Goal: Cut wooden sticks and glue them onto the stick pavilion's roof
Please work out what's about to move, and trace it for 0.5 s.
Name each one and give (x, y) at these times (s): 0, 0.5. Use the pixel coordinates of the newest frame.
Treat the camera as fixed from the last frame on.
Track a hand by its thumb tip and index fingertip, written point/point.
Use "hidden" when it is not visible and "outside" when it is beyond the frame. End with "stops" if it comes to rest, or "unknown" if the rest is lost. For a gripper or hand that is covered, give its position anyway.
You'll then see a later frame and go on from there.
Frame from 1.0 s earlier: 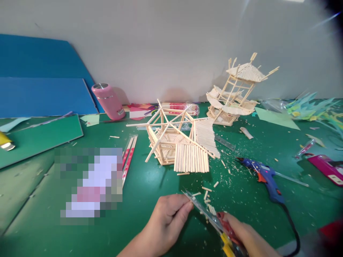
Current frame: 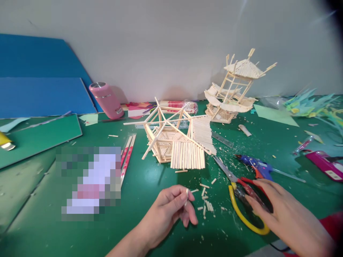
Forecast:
scissors with red and yellow handles: (239, 189) (253, 188)
short wooden stick piece: (187, 192) (214, 182)
left hand: (190, 192)/(194, 202) (220, 184)/(224, 188)
right hand: (248, 197)/(251, 183) (217, 199)/(211, 206)

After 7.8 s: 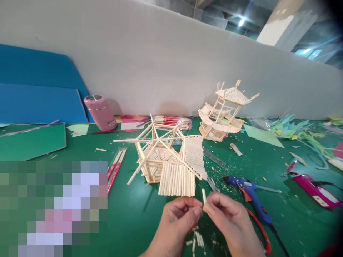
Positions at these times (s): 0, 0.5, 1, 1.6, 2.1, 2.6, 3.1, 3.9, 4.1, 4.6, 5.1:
short wooden stick piece: (204, 196) (199, 183) (198, 185) stops
left hand: (202, 208)/(202, 208) (196, 203)/(197, 204) (193, 196)/(195, 212) (193, 195)/(193, 216) (192, 196)/(192, 217) (192, 195)/(191, 217) (194, 197)/(196, 204) (200, 195)/(201, 188) (199, 195)/(201, 188) (199, 195)/(200, 186) (199, 195)/(201, 190)
right hand: (203, 202)/(206, 217) (200, 187)/(204, 203) (199, 186)/(201, 200) (198, 187)/(201, 200) (198, 186)/(199, 199) (197, 186)/(200, 201) (198, 184)/(201, 198) (196, 183)/(196, 192) (196, 182)/(194, 191) (197, 181)/(200, 194) (196, 180)/(198, 193)

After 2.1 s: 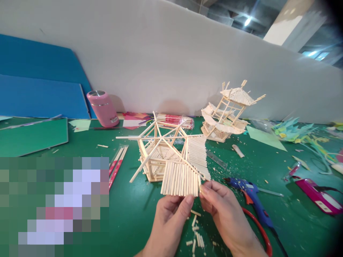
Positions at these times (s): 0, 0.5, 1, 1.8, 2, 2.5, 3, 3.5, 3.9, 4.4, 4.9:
left hand: (195, 197)/(195, 217) (195, 196)/(193, 218) (198, 197)/(199, 205) (203, 196)/(205, 189) (203, 196)/(204, 189) (202, 195)/(203, 187) (202, 196)/(205, 191) (200, 196)/(204, 195) (203, 204)/(203, 201) (190, 194)/(192, 201) (177, 229)/(178, 235)
right hand: (201, 186)/(202, 200) (200, 187)/(203, 202) (201, 184)/(204, 198) (200, 183)/(199, 192) (200, 183)/(197, 191) (201, 182)/(202, 195) (200, 180)/(201, 193) (198, 179)/(199, 194) (207, 182)/(205, 201) (228, 207)/(226, 207) (221, 223)/(219, 220)

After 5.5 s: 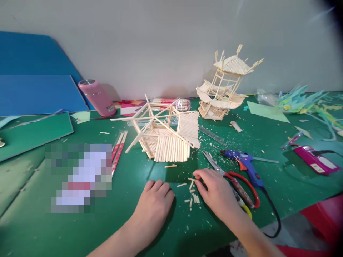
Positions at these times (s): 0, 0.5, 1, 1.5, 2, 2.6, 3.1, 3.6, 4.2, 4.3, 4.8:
short wooden stick piece: (192, 180) (192, 174) (203, 167) (203, 165) (202, 157) (193, 156) (190, 153) (190, 154) (190, 154) (190, 153) (204, 165)
left hand: (169, 196)/(170, 202) (174, 190)/(177, 196) (200, 170)/(201, 181) (203, 168)/(202, 181) (202, 164)/(202, 177) (201, 163)/(204, 178) (197, 158)/(203, 178) (197, 159)/(202, 176) (196, 158)/(200, 178) (198, 159)/(202, 176) (197, 167)/(204, 183)
right hand: (200, 180)/(194, 178) (198, 177)/(193, 181) (204, 164)/(203, 168) (202, 168)/(202, 172) (201, 155)/(203, 169) (193, 155)/(195, 163) (190, 152)/(194, 164) (190, 152)/(193, 162) (189, 151)/(190, 160) (189, 151)/(190, 159) (203, 162)/(204, 173)

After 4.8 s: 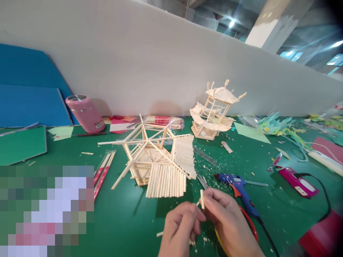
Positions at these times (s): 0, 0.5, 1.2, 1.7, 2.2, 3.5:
scissors with red and yellow handles: (242, 214) (242, 214) (224, 212) (224, 221) (205, 248) (207, 256)
short wooden stick piece: (203, 199) outside (185, 228) (171, 216) (168, 220) (177, 242)
left hand: (196, 203)/(204, 223) outside (189, 227)/(188, 248) (171, 215)/(173, 222) (169, 220)/(172, 222) (175, 240)/(180, 250)
right hand: (202, 196)/(204, 210) (204, 256)/outside (238, 232)/(232, 210) (231, 237)/(227, 215) outside/(208, 233) outside/(206, 253)

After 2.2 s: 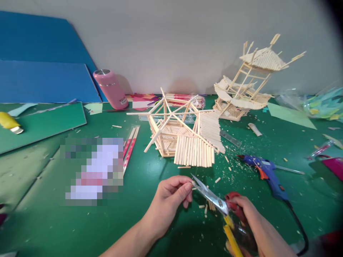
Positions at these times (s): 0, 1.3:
scissors with red and yellow handles: (227, 212) (229, 219)
short wooden stick piece: (192, 185) (202, 202)
left hand: (193, 184)/(196, 187) (201, 200)/(205, 209)
right hand: (236, 236)/(229, 202) (227, 233)/(225, 216)

